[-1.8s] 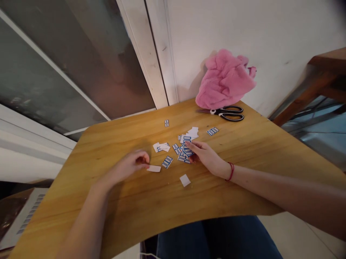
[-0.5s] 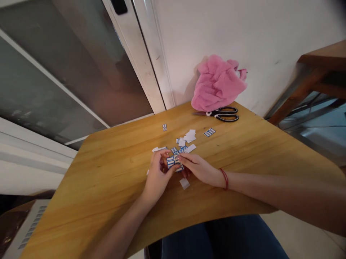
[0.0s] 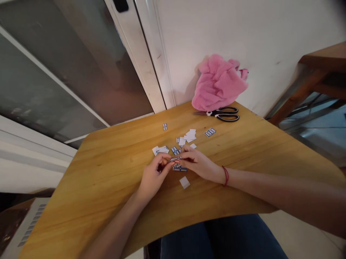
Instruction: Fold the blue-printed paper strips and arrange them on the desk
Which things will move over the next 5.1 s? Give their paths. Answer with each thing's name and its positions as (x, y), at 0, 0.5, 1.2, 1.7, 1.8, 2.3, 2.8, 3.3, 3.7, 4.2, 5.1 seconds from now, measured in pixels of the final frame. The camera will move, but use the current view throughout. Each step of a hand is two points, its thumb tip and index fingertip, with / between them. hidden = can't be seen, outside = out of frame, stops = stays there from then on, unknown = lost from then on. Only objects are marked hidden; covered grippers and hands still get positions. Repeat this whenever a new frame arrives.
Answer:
stack of blue-striped paper strips: (175, 161) (176, 160) (176, 162) (176, 163) (176, 163) (144, 148) (112, 160) stops
stack of blue grid-printed paper strips: (181, 169) (181, 169) (181, 169) (181, 169) (181, 169) (181, 169) (180, 167) (178, 168) (185, 142) (184, 140) (186, 139)
left hand: (172, 162)/(170, 161) (175, 165)/(172, 166) (176, 165)/(175, 165) (177, 165)/(174, 164) (177, 165)/(174, 165) (142, 150)/(140, 151) (114, 160)/(109, 156) (151, 147)/(150, 144) (173, 148)/(173, 145) (176, 150)/(172, 148) (164, 125)/(163, 123)
right hand: (176, 160)/(179, 167) (179, 164)/(184, 166) (179, 165)/(177, 163) (178, 164)/(176, 162) (178, 163)/(177, 162) (179, 156)/(179, 156) (178, 170)/(178, 166) (177, 168)/(180, 166) (184, 142)/(186, 140) (183, 146)/(183, 140) (185, 142)/(187, 140)

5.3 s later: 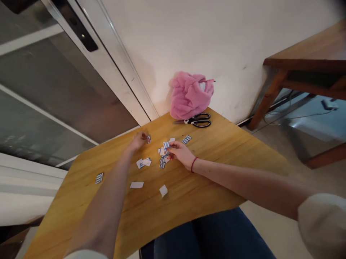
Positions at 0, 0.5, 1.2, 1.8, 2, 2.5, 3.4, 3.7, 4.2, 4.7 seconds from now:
stack of blue grid-printed paper strips: (167, 146) (160, 155) (160, 155) (160, 154) (160, 154) (163, 151) (152, 161) (169, 138) (168, 140) (163, 148)
small blue grid-printed paper piece: (149, 138) (159, 154) hidden hidden hidden hidden hidden hidden hidden hidden
left hand: (150, 139)/(147, 137) (157, 155)/(154, 155) (146, 162)/(145, 161) (135, 160)/(134, 161) (139, 160)/(138, 158) (144, 161)/(141, 162) (157, 162)/(152, 166) (158, 161)/(157, 158) (167, 159)/(166, 159) (154, 155)/(153, 156)
right hand: (166, 148)/(168, 147) (161, 154)/(159, 155) (161, 155)/(161, 156) (163, 153)/(162, 155) (163, 154)/(163, 155) (165, 149)/(165, 151) (154, 165)/(153, 167) (169, 138)/(169, 138) (167, 141)/(167, 142) (164, 148)/(165, 149)

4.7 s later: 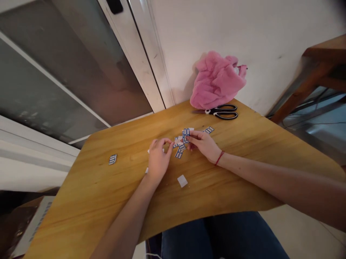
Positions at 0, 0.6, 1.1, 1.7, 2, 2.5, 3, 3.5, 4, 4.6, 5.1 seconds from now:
stack of blue grid-printed paper strips: (186, 135) (179, 142) (174, 156) (175, 161) (174, 162) (172, 160) (121, 161) stops
bunch of blue-striped paper strips: hidden hidden (173, 146) (173, 146) (173, 146) (173, 146) (173, 146) (173, 146) (173, 146) (173, 150) (159, 143)
left hand: (172, 143)/(171, 143) (183, 149)/(183, 148) (171, 156)/(170, 157) (173, 164)/(172, 164) (173, 164)/(172, 165) (169, 160)/(169, 160) (122, 156)/(120, 158) (123, 155)/(121, 155) (129, 148)/(129, 145) (175, 151)/(171, 148) (160, 142)/(158, 144)
right hand: (184, 136)/(184, 137) (180, 143)/(180, 148) (175, 159)/(172, 159) (180, 163)/(177, 162) (180, 163)/(178, 161) (176, 162)/(176, 161) (177, 157)/(173, 154) (177, 156)/(174, 153) (179, 147)/(177, 145) (185, 143)/(182, 143) (179, 152)/(178, 148)

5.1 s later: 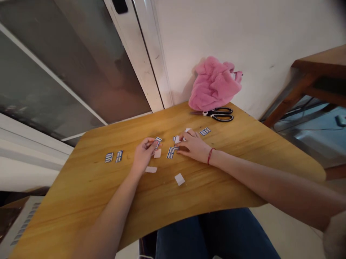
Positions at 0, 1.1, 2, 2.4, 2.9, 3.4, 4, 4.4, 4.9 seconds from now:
bunch of blue-striped paper strips: (158, 142) (157, 144) (173, 151) (173, 153) (174, 154) (175, 152) (165, 152) (161, 150) (165, 151)
left hand: (158, 141)/(156, 143) (159, 147)/(156, 141) (171, 146)/(177, 147) (176, 150)/(177, 148) (177, 154)/(180, 145) (172, 150)/(176, 144) (166, 150)/(164, 140) (162, 149)/(162, 140) (165, 150)/(169, 144)
right hand: (177, 151)/(176, 148) (179, 152)/(175, 149) (177, 147)/(170, 147) (177, 148)/(168, 146) (180, 140)/(176, 139) (175, 147)/(176, 143) (176, 141)/(177, 137) (178, 143)/(178, 140) (175, 143)/(174, 140)

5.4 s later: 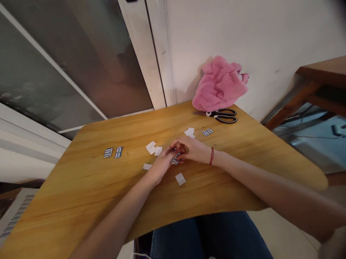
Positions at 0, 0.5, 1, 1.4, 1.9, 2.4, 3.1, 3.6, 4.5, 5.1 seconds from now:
bunch of blue-striped paper strips: (176, 155) (170, 151) (169, 151) (176, 153) (174, 152) (175, 151) (176, 151) (177, 150) (104, 168) (105, 165)
blue-striped paper strip: (208, 132) (206, 134) (199, 127) (176, 152) hidden hidden hidden hidden hidden hidden
left hand: (180, 151)/(184, 148) (172, 151)/(174, 143) (172, 148)/(174, 144) (180, 151)/(181, 145) (177, 156)/(177, 141) (173, 153)/(175, 151) (175, 154)/(176, 150) (174, 153)/(175, 153) (108, 166)/(104, 169) (107, 162)/(97, 161)
right hand: (176, 159)/(172, 149) (203, 132)/(209, 124) (197, 130)/(199, 125) (177, 160)/(178, 150) (176, 152)/(178, 150) (180, 152)/(179, 152) (180, 152)/(179, 151) (180, 152)/(179, 152) (178, 145)/(176, 146) (179, 145)/(178, 147)

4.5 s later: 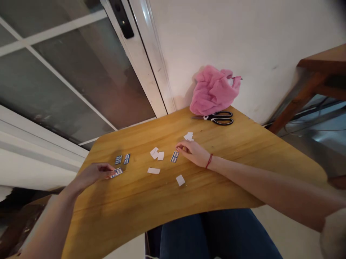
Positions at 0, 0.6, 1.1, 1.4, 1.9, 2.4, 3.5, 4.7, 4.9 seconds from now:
white-backed rectangular paper strip: (154, 170) (154, 170) (154, 170) (155, 172) (177, 145) (194, 126) (179, 151) (195, 125) (198, 121)
white square paper piece: (180, 180) (180, 180) (180, 180) (180, 180) (180, 180) (180, 180) (180, 180) (180, 180) (191, 148)
left hand: (118, 171)/(115, 174) (117, 168)/(109, 167) (146, 167)/(145, 164) (154, 170)/(150, 170) (170, 152)/(173, 150) (187, 147)/(191, 142) (172, 155)/(168, 158) (184, 154)/(183, 148) (193, 151)/(189, 145)
right hand: (177, 149)/(176, 150) (178, 149)/(177, 151) (179, 148)/(178, 150) (180, 144)/(179, 146) (178, 143)/(180, 144) (196, 124)/(196, 125) (176, 151)/(175, 150) (194, 123)/(194, 124) (197, 121)/(198, 121)

